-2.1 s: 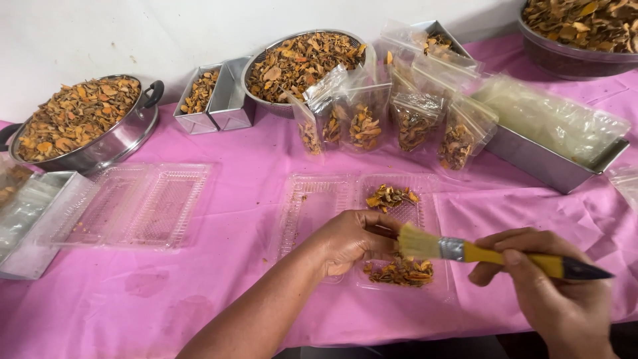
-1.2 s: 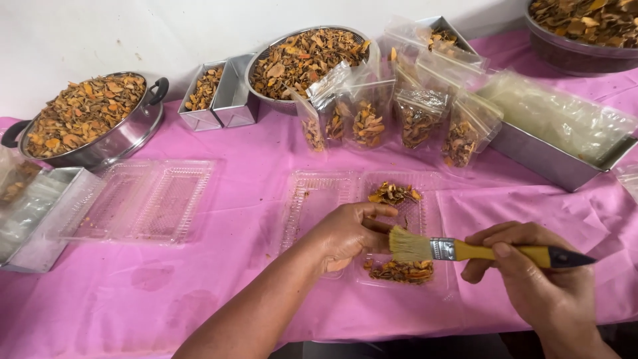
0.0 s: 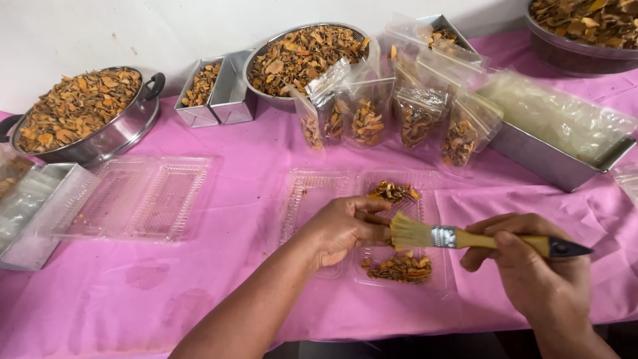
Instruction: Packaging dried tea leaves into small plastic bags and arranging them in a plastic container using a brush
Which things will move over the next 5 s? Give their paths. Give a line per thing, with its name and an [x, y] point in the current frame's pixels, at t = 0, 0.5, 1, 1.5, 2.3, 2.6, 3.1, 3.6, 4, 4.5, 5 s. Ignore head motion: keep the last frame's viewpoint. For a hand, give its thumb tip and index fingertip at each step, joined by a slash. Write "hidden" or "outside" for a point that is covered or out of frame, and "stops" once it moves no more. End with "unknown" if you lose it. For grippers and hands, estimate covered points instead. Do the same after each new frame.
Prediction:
yellow-handled paintbrush: [488, 241] [529, 240] [527, 238] [525, 239] [490, 239] [459, 255] [426, 253] [442, 245] [442, 239] [417, 236] [506, 231]
pinch of dried tea leaves: [390, 237] [384, 176] hidden hidden hidden hidden hidden hidden hidden hidden hidden
left hand: [384, 237]/[389, 209] [377, 185]/[392, 154] [388, 190]/[411, 172] [390, 188]/[413, 175] [379, 280]/[393, 281] [354, 319]/[373, 294] [349, 294]/[366, 282] [347, 298]/[365, 284] [346, 298]/[368, 283] [345, 294]/[367, 284] [371, 287]/[388, 271]
right hand: [506, 242]/[488, 233] [541, 237]/[526, 232] [538, 234]/[522, 227] [533, 233]/[518, 224] [488, 237]/[479, 231] [458, 256]/[445, 248] [420, 248]/[416, 245] [437, 239]/[431, 237] [431, 235]/[431, 233] [408, 238]/[408, 232] [498, 220]/[492, 218]

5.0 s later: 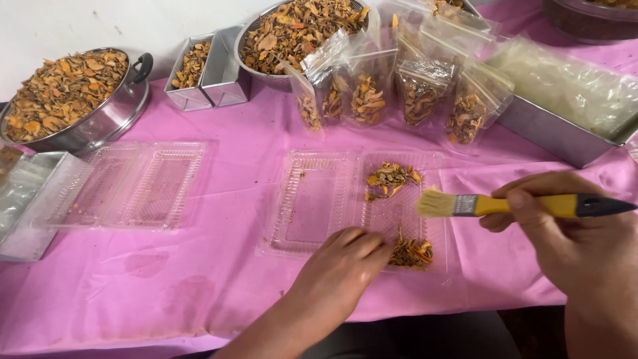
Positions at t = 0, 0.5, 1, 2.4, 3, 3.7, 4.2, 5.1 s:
yellow-handled paintbrush: [520, 205] [529, 214] [532, 216] [499, 248] [491, 231] [489, 229] [554, 223] [536, 231]
pinch of dried tea leaves: hidden hidden hidden [401, 208] [393, 209] [390, 199] hidden hidden
left hand: [376, 267]/[394, 250] [400, 254]/[421, 255] [393, 253]/[397, 256] [400, 224]/[402, 217] [397, 221]/[399, 211] [392, 209]/[392, 199] [380, 162]/[388, 172] [389, 247]/[414, 245]
right hand: [512, 194]/[505, 192] [527, 199]/[517, 202] [528, 199]/[515, 200] [512, 241]/[495, 244] [508, 225]/[484, 222] [502, 218]/[479, 220] [575, 211]/[546, 209] [545, 219]/[521, 219]

